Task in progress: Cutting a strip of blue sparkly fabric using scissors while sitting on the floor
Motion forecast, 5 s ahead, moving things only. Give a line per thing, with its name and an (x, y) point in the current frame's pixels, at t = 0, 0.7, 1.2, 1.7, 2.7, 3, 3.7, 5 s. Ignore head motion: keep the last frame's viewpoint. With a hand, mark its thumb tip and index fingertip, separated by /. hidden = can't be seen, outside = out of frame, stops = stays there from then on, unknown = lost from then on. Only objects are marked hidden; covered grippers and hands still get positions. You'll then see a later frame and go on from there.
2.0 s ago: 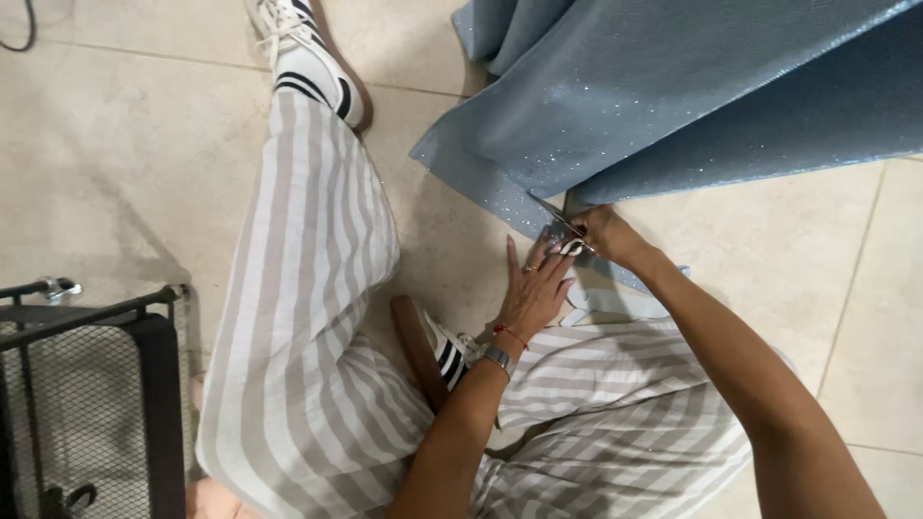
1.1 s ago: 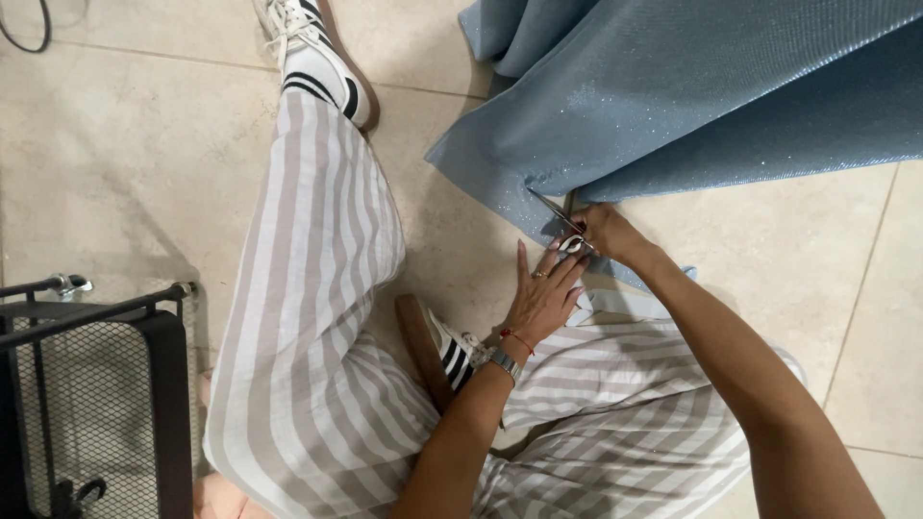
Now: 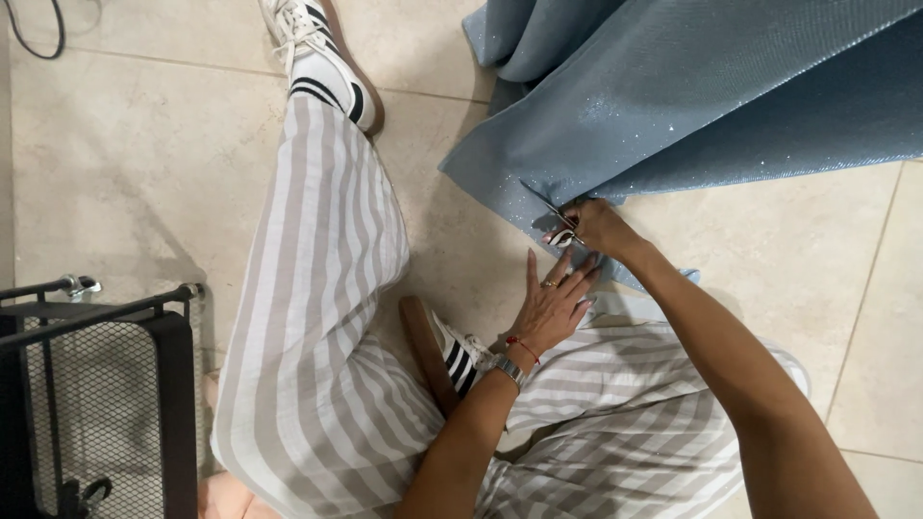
metal scissors: (558, 216) (555, 212) (547, 209) (540, 205) (534, 193) (531, 192) (526, 187) (522, 184)
strip of blue sparkly fabric: (603, 270) (599, 267) (594, 267) (591, 263) (591, 254) stops
left hand: (587, 298)/(598, 271) (591, 301)/(603, 272) (590, 305)/(605, 275) (594, 304)/(607, 274) (601, 311)/(615, 281) (602, 310)/(614, 282) (603, 318)/(616, 290) (612, 322)/(627, 296)
right hand: (575, 223)/(566, 228) (568, 231)/(558, 226) (562, 219)/(566, 213) (552, 220)/(553, 213) (541, 200)/(547, 200) (535, 194)/(542, 201) (535, 201)/(540, 207) (528, 190)/(528, 198)

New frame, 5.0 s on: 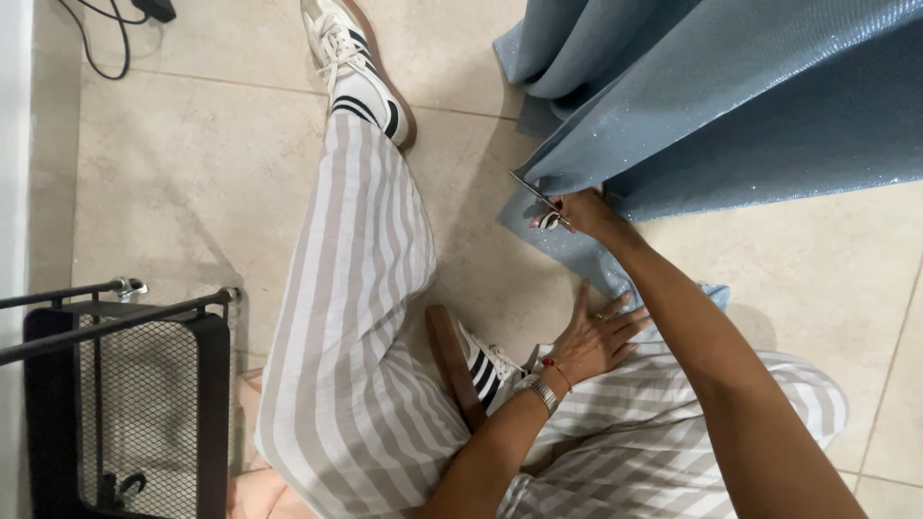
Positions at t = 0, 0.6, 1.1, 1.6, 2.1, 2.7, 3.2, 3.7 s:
metal scissors: (548, 203) (675, 310) (607, 326) (824, 300) outside (663, 248) (669, 265) (771, 279)
blue sparkly dress: (698, 95) (698, 95) (698, 95) (698, 95) (698, 95) outside (701, 3) outside
strip of blue sparkly fabric: (606, 274) (598, 288) (568, 290) (757, 267) outside outside stops
left hand: (635, 343)/(651, 318) (590, 287)/(597, 263) (602, 363)/(599, 315) (621, 361)/(629, 322) (628, 310)/(597, 267) (614, 262)/(605, 249) (574, 257)/(560, 236) (613, 289)/(598, 247)
right hand: (554, 209)/(554, 218) (657, 321)/(676, 300) (589, 324)/(625, 321) (823, 290)/(844, 298) outside (645, 240)/(659, 251) (668, 258)/(665, 262) (748, 263)/(772, 258)

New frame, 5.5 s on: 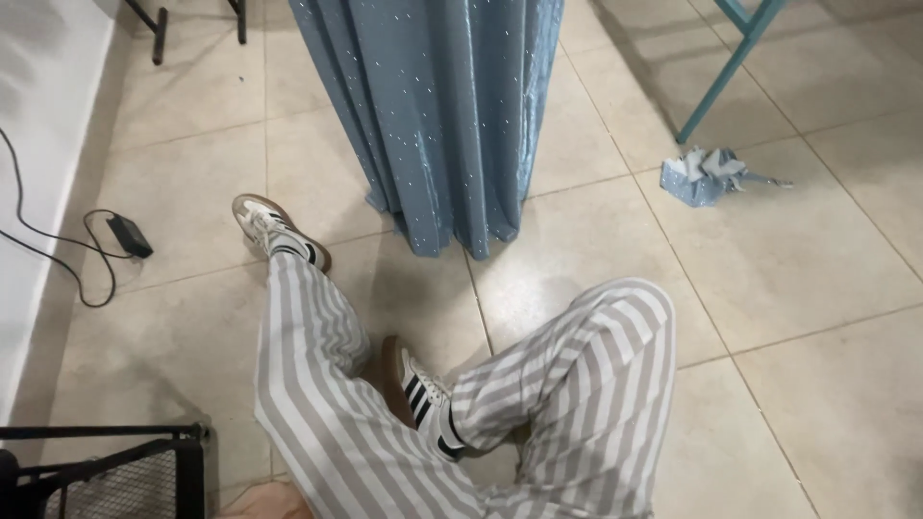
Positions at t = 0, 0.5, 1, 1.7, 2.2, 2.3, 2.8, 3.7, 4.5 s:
metal scissors: hidden (742, 366) (727, 410) (711, 459) (705, 488) (696, 484) (702, 472) (599, 281) (475, 275)
blue sparkly dress: (440, 115) (440, 115) (492, 114) (417, 169) (358, 141) (359, 137) (397, 130) (404, 122) (403, 130)
left hand: (435, 518)/(435, 489) (404, 112)/(330, 79) (494, 225)/(484, 207) (432, 292)/(429, 287) (412, 259)/(415, 260) (409, 245)/(387, 253) (423, 220)/(407, 205) (392, 141)/(388, 154) (390, 261)/(382, 261)
right hand: (643, 505)/(641, 504) (716, 350)/(725, 355) (709, 398)/(718, 404) (694, 448)/(714, 452) (687, 480)/(726, 492) (685, 475)/(728, 483) (684, 458)/(726, 474) (580, 263)/(592, 269) (456, 279)/(470, 279)

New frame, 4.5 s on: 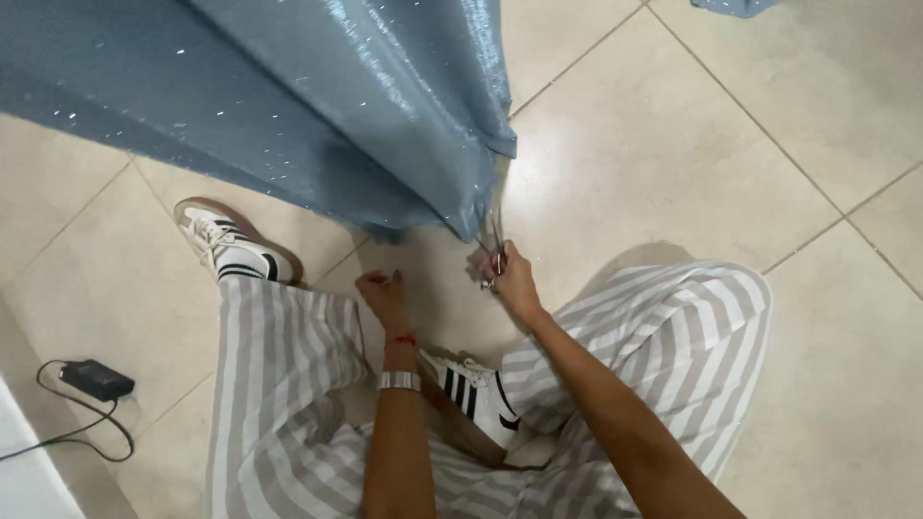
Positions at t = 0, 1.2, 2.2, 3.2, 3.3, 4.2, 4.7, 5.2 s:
metal scissors: (496, 252) (555, 200) (484, 301) (493, 301) (492, 302) (493, 316) (507, 317) (516, 316)
blue sparkly dress: (317, 101) (300, 129) (323, 123) (322, 150) (318, 154) (311, 158) (323, 152) (321, 149)
left hand: (393, 268)/(384, 272) (487, 245)/(489, 264) (486, 247)/(480, 262) (498, 268)/(460, 264) (499, 267)/(460, 265) (485, 271)/(471, 280) (493, 261)/(479, 275) (491, 259)/(479, 271)
right hand: (476, 267)/(492, 261) (533, 194)/(545, 191) (473, 318)/(469, 313) (477, 308)/(477, 315) (476, 308)/(477, 316) (472, 320)/(479, 335) (491, 324)/(494, 340) (501, 314)/(504, 325)

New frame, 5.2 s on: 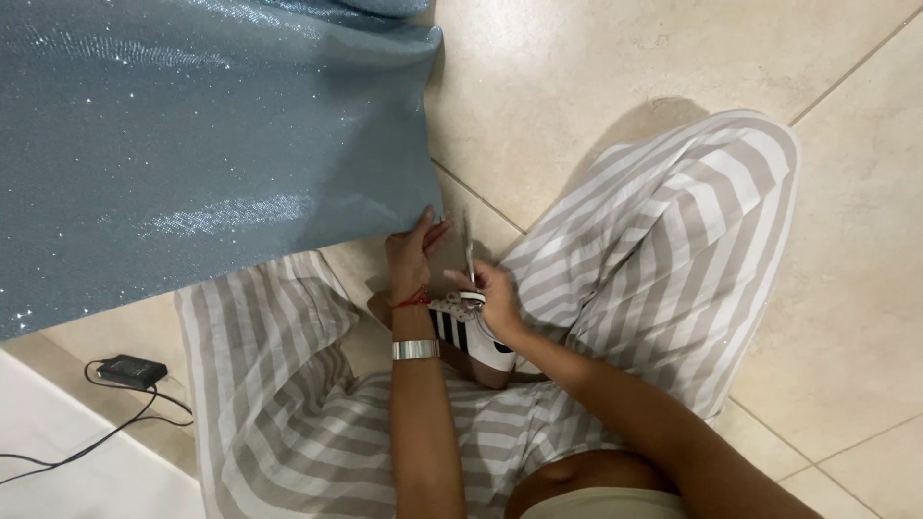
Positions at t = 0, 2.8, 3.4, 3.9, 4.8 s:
metal scissors: (470, 267) (699, 196) (782, 236) hidden (670, 423)
blue sparkly dress: (216, 144) (222, 119) (310, 130) hidden (404, 212)
left hand: (434, 207)/(431, 220) outside (539, 354)/(569, 363) outside (601, 417)/(648, 391)
right hand: (452, 271)/(460, 281) (655, 181)/(680, 184) (733, 222)/(759, 229) unknown

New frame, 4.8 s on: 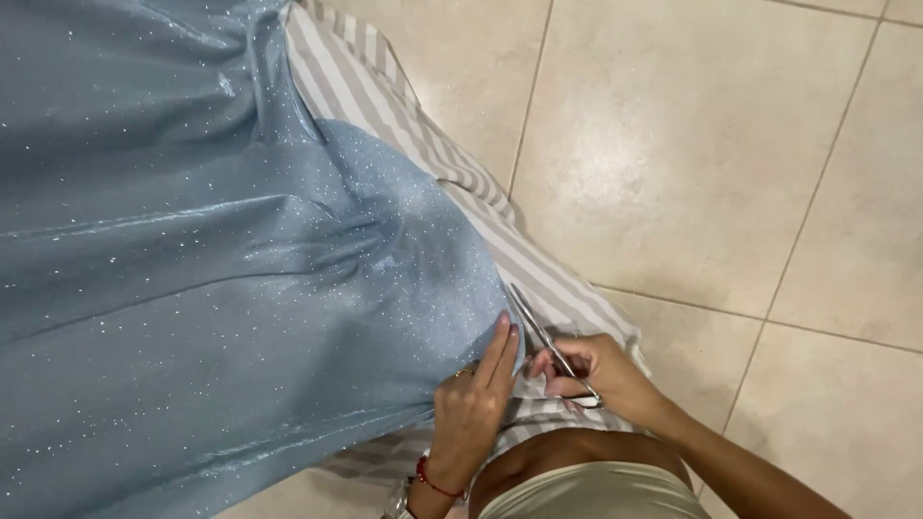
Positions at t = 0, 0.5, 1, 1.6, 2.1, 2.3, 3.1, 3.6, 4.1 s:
metal scissors: (549, 346) (535, 339) (529, 331) (539, 344) (539, 352) (534, 347) (536, 351) (529, 338) (522, 335)
blue sparkly dress: (231, 259) (231, 277) (237, 274) (237, 276) (239, 277) (238, 277) (236, 282) (234, 277) (234, 274)
left hand: (493, 368)/(511, 325) (493, 367)/(513, 335) (504, 373)/(516, 364) (508, 367)/(502, 372) (520, 369)/(500, 381) (518, 373)/(499, 387) (516, 372)/(497, 387) (511, 373)/(496, 376) (511, 370)/(497, 377)
right hand: (544, 397)/(536, 374) (528, 388)/(534, 372) (505, 370)/(518, 358) (531, 388)/(527, 371) (530, 405)/(532, 384) (523, 399)/(527, 377) (525, 405)/(531, 383) (515, 387)/(527, 370) (518, 371)/(520, 364)

